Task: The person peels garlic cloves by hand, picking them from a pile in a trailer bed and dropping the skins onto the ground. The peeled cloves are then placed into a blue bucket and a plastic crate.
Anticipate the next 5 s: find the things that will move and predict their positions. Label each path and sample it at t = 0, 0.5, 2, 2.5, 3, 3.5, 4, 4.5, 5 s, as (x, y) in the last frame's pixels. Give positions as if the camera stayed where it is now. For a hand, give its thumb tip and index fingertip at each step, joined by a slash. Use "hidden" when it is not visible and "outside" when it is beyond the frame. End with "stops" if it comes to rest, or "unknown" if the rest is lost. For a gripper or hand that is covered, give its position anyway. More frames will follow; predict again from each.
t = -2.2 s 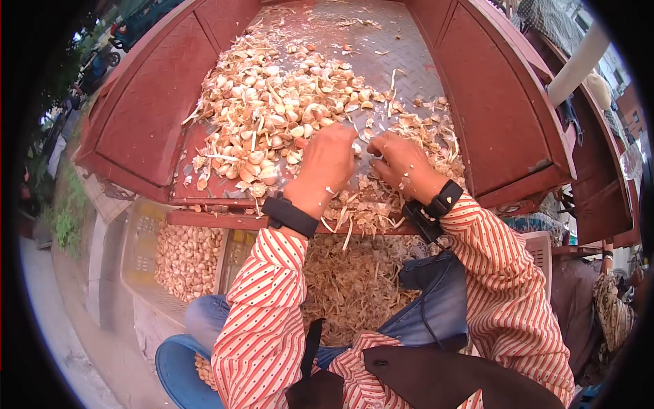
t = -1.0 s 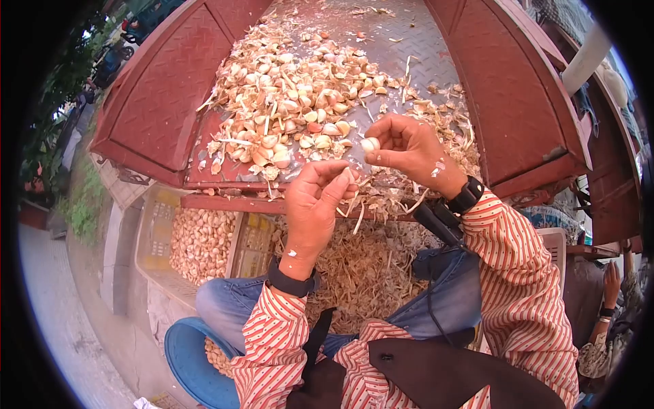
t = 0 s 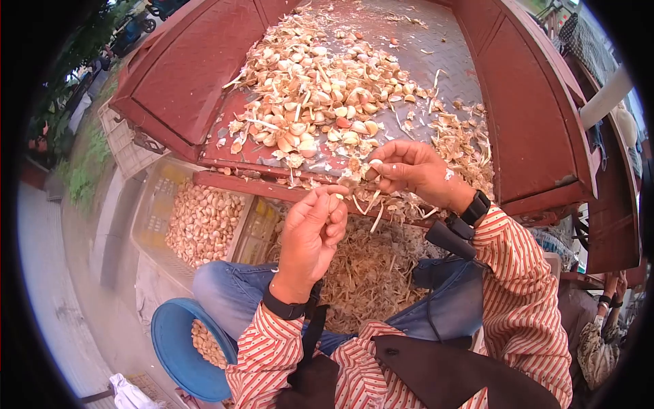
garlic clove: (336, 198) hidden (355, 203) (343, 195) (363, 197) hidden hidden hidden hidden
garlic clove: hidden hidden hidden hidden hidden hidden hidden (382, 159) (343, 190)
left hand: (325, 195)/(343, 188) (289, 219)/(305, 215) (363, 207)/(353, 181) (333, 192)/(346, 187) (358, 197)/(365, 191) (196, 193)/(196, 186) (379, 148)/(373, 134) (382, 164)/(385, 147) (343, 199)/(339, 175)
right hand: (378, 166)/(369, 165) (292, 215)/(308, 204) (371, 208)/(370, 200) (362, 206)/(359, 195) (371, 198)/(380, 196) (379, 145)/(375, 140) (411, 145)/(408, 141) (414, 159)/(420, 157) (390, 190)/(398, 186)

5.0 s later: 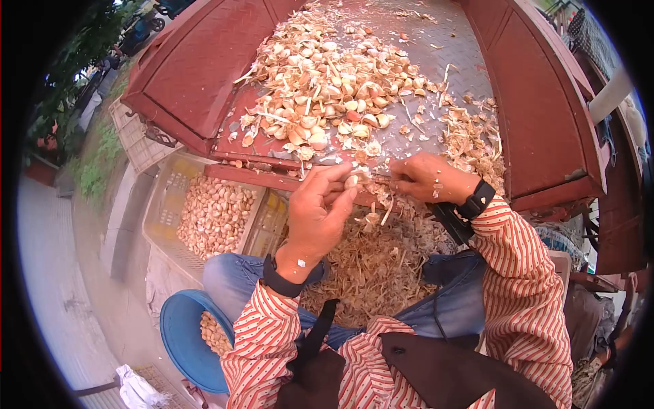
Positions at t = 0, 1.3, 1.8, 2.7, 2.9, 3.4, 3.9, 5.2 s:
garlic clove: hidden (357, 144) (380, 160) (370, 199) (338, 206) hidden hidden hidden
garlic clove: hidden hidden hidden hidden hidden hidden (381, 176) (351, 221)
left hand: (352, 190)/(348, 167) (338, 164)/(339, 154) (371, 167)/(376, 163) (359, 185)/(375, 182) (325, 182)/(340, 177) (291, 161)/(286, 142) (377, 179)/(376, 168) (334, 217)/(356, 218)
right hand: (400, 183)/(407, 179) (360, 149)/(359, 140) (383, 155)/(385, 153) (391, 163)/(395, 152) (344, 173)/(340, 158) (351, 150)/(353, 139) (384, 182)/(389, 169) (381, 147)/(392, 160)

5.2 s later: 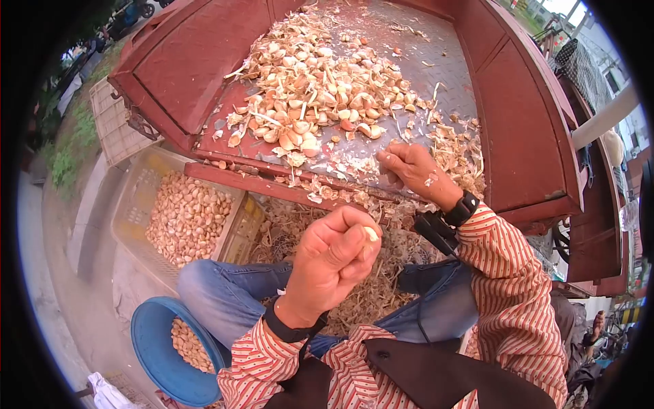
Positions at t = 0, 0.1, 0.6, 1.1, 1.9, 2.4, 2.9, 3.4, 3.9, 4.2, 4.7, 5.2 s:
garlic clove: (370, 234) (418, 356) hidden hidden hidden hidden hidden hidden hidden hidden hidden hidden
garlic clove: hidden hidden hidden hidden hidden hidden (371, 127) (354, 192) hidden hidden hidden hidden
garlic clove: hidden hidden hidden hidden hidden hidden hidden hidden hidden hidden (378, 162) (346, 185)
left hand: (356, 230)/(372, 231) (408, 359)/(433, 343) outside outside (338, 180)/(347, 168) (352, 199)/(353, 185) (145, 302)/(143, 297) (338, 194)/(348, 178) outside/(478, 404) outside outside (326, 196)/(323, 176)
right hand: (378, 159)/(387, 173) (377, 137)/(384, 138) (362, 144)/(358, 132) (297, 125)/(295, 116) (359, 186)/(355, 172) (366, 184)/(365, 183) (386, 133)/(381, 124) (359, 197)/(354, 185) (378, 163)/(375, 155) (387, 165)/(389, 161) (383, 168)/(383, 164) (350, 192)/(351, 186)

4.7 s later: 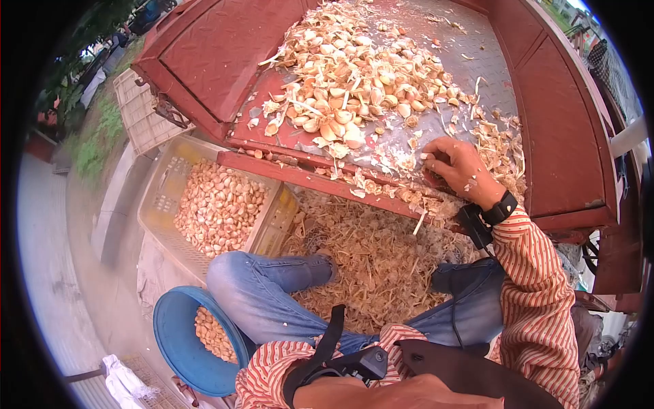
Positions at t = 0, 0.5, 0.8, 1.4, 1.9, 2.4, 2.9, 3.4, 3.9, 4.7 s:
garlic clove: (424, 156) (395, 180) (406, 192) (401, 196) (409, 203) (425, 218) hidden hidden hidden hidden
garlic clove: hidden hidden hidden hidden hidden hidden hidden (416, 136) (423, 159) (429, 184)
left hand: outside (375, 191)/(371, 169) (401, 203)/(399, 187) (388, 196)/(397, 196) (404, 206)/(409, 204) (410, 214)/(422, 206) outside (199, 212)/(191, 200) (418, 156)/(418, 148) (421, 180)/(430, 169)
right hand: (430, 163)/(430, 159) (400, 187)/(400, 182) (407, 204)/(413, 195) (408, 206)/(404, 191) (419, 207)/(422, 203) (437, 91)/(434, 86) (417, 116)/(410, 89) (424, 145)/(419, 129) (427, 170)/(429, 146) (444, 153)/(439, 176)

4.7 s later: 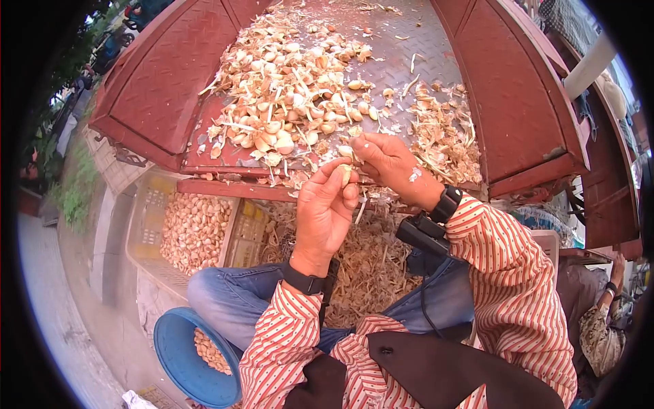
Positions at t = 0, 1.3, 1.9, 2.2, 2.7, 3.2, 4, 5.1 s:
garlic clove: hidden hidden (338, 150) (340, 203) hidden hidden hidden hidden
garlic clove: hidden hidden hidden hidden (369, 112) (367, 125) (342, 128) (154, 311)
left hand: (334, 172)/(345, 159) (345, 139)/(340, 129) (343, 155)/(337, 144) (325, 195)/(348, 182) outside outside (304, 144)/(313, 140) (142, 306)/(150, 300)
right hand: (355, 140)/(361, 163) (390, 153)/(393, 150) (390, 118)/(390, 113) (389, 91)/(387, 88) (377, 110)/(366, 112) (370, 122)/(365, 120) (343, 113)/(351, 118) (353, 121)/(353, 115)

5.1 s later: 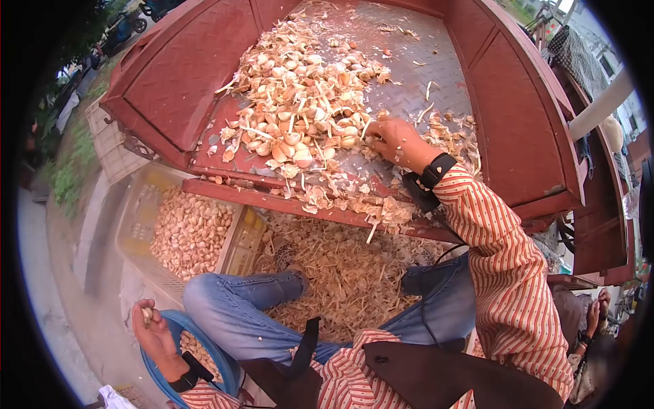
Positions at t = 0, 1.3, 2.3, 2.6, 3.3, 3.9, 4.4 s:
garlic clove: hidden (345, 210) (310, 254) (292, 276) hidden hidden (237, 328)
slim garlic clove: hidden hidden hidden hidden hidden (362, 160) (362, 175)
left hand: (135, 307)/(144, 301) (331, 196)/(353, 200) outside (267, 253)/(304, 271) (357, 395)/(415, 372) outside (209, 329)/(252, 301)
right hand: (372, 142)/(372, 137) (373, 204)/(365, 190) (333, 151)/(333, 143) (332, 160)/(332, 151) (343, 131)/(346, 125) (370, 162)/(366, 153) (369, 180)/(370, 169)

